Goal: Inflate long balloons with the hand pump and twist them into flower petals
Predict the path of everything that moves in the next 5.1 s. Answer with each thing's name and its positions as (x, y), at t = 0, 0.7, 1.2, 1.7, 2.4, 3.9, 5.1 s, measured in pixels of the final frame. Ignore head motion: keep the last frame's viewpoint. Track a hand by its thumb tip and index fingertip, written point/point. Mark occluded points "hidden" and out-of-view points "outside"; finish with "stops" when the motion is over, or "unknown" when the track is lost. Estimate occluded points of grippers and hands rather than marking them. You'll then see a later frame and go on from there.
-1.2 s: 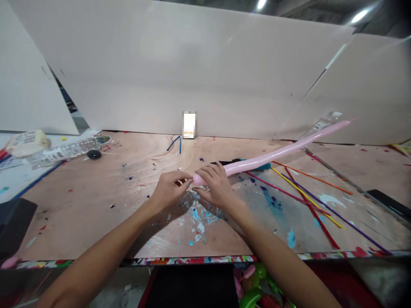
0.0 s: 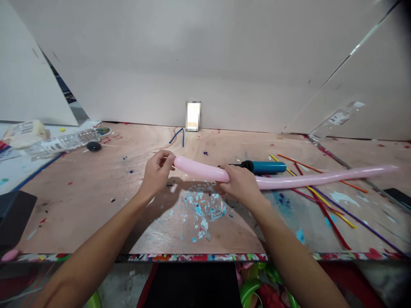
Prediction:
long pink balloon: (279, 183) (284, 192) (279, 188) (264, 163) (293, 114) (212, 168) (242, 190)
left hand: (175, 158)/(178, 160) (199, 201)/(197, 182) (197, 199)/(194, 197) (197, 196)/(195, 205) (207, 193)/(209, 169) (197, 175)/(197, 164) (194, 184)/(194, 177)
right hand: (221, 182)/(220, 173) (209, 195)/(210, 189) (205, 198)/(206, 193) (203, 186)/(201, 183) (286, 107)/(282, 96) (225, 170)/(222, 165) (200, 190)/(200, 182)

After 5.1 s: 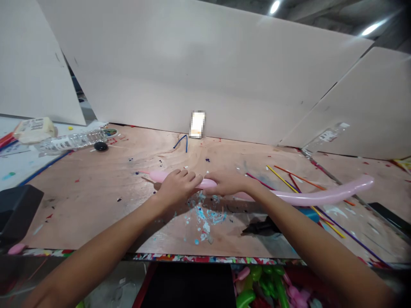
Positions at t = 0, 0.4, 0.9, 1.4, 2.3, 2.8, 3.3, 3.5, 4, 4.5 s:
long pink balloon: (244, 195) (259, 163) (225, 171) (221, 162) (221, 160) (233, 179) (220, 183) (212, 178) (206, 180) (203, 172)
left hand: (199, 188)/(199, 181) (201, 184)/(197, 195) (208, 176)/(208, 171) (197, 159)/(196, 173) (191, 160)/(203, 171) (209, 156)/(229, 163) (219, 179)/(224, 170) (207, 167)/(209, 161) (198, 165)/(211, 162) (205, 164)/(205, 164)
right hand: (205, 193)/(204, 186) (204, 183)/(203, 179) (216, 181)/(221, 165) (224, 169)/(228, 167) (222, 164)/(220, 164) (229, 152)/(221, 150) (229, 150)/(225, 143) (217, 173)/(210, 171) (211, 183)/(205, 204) (206, 187)/(206, 186)

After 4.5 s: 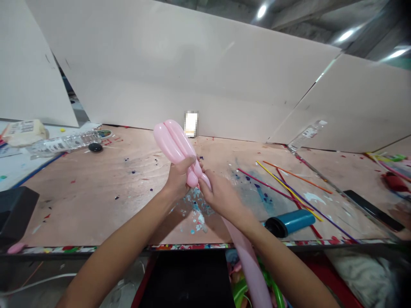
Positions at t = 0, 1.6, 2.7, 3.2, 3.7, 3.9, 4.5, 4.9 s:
long pink balloon: (196, 166) (198, 175) (194, 175) (196, 176) (196, 175) (198, 176) (208, 178) (259, 157)
left hand: (198, 158)/(198, 159) (189, 161)/(207, 164) (186, 163)/(200, 158) (189, 167)/(202, 167) (184, 166)/(199, 160) (190, 172)/(201, 162) (202, 177)/(205, 167) (188, 168)/(186, 160)
right hand: (199, 180)/(199, 180) (209, 196)/(206, 195) (206, 204)/(207, 197) (206, 203)/(204, 199) (206, 199)/(203, 193) (206, 197)/(204, 188) (211, 184)/(207, 194) (263, 165)/(263, 163)

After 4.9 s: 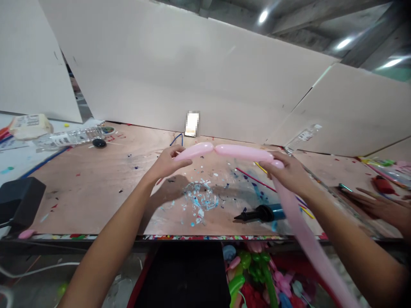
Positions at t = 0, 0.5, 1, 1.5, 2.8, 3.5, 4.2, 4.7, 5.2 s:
long pink balloon: (257, 155) (264, 155) (260, 156) (256, 158) (215, 170) (247, 136) (236, 130) (210, 151) (256, 130)
left hand: (191, 164)/(189, 157) (193, 175)/(195, 167) (194, 177)/(193, 170) (194, 176)/(193, 172) (190, 165)/(197, 148) (192, 153)/(203, 156) (200, 162)/(207, 169) (183, 148)/(181, 143) (204, 165)/(209, 169)
right hand: (260, 163)/(261, 161) (275, 160)/(274, 148) (268, 161)/(267, 150) (262, 163)/(262, 154) (207, 184)/(207, 176) (251, 135)/(240, 142) (242, 131)/(232, 136) (212, 158)/(206, 154) (264, 131)/(244, 135)

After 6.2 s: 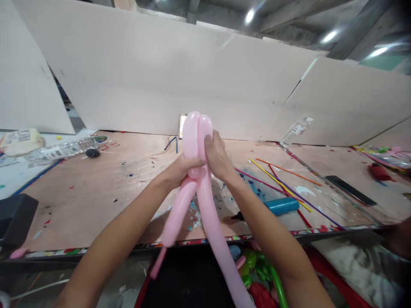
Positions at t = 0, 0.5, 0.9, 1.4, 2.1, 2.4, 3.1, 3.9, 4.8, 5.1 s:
long pink balloon: (203, 150) (203, 143) (199, 143) (192, 145) (194, 145) (197, 149) (193, 152) (195, 157) (212, 152) (220, 143)
left hand: (207, 163)/(213, 153) (204, 150)/(214, 144) (203, 154)/(208, 146) (204, 152)/(200, 148) (206, 152)/(204, 146) (207, 160)/(208, 151) (197, 156)/(201, 154) (199, 164)/(204, 160) (190, 156)/(190, 164) (190, 157)/(197, 164)
right hand: (208, 135)/(201, 131) (217, 162)/(199, 175) (206, 162)/(195, 170) (204, 163)/(205, 159) (206, 167)/(206, 159) (204, 180)/(200, 166) (203, 178)/(199, 171) (204, 185)/(195, 173) (218, 173)/(218, 168) (232, 157)/(232, 157)

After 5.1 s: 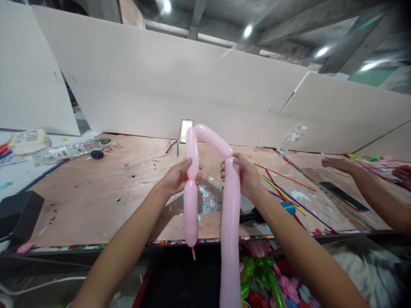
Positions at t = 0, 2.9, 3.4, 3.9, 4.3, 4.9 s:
long pink balloon: (220, 146) (221, 117) (217, 117) (187, 121) (183, 127) (191, 117)
left hand: (193, 158)/(199, 166) (204, 131)/(215, 133) (214, 139)/(215, 137) (189, 122)/(195, 123) (183, 123)/(185, 126) (175, 127)/(178, 126)
right hand: (231, 159)/(231, 159) (208, 153)/(212, 134) (224, 141)/(214, 134) (215, 161)/(202, 180) (204, 161)/(198, 164) (206, 166)/(203, 167)

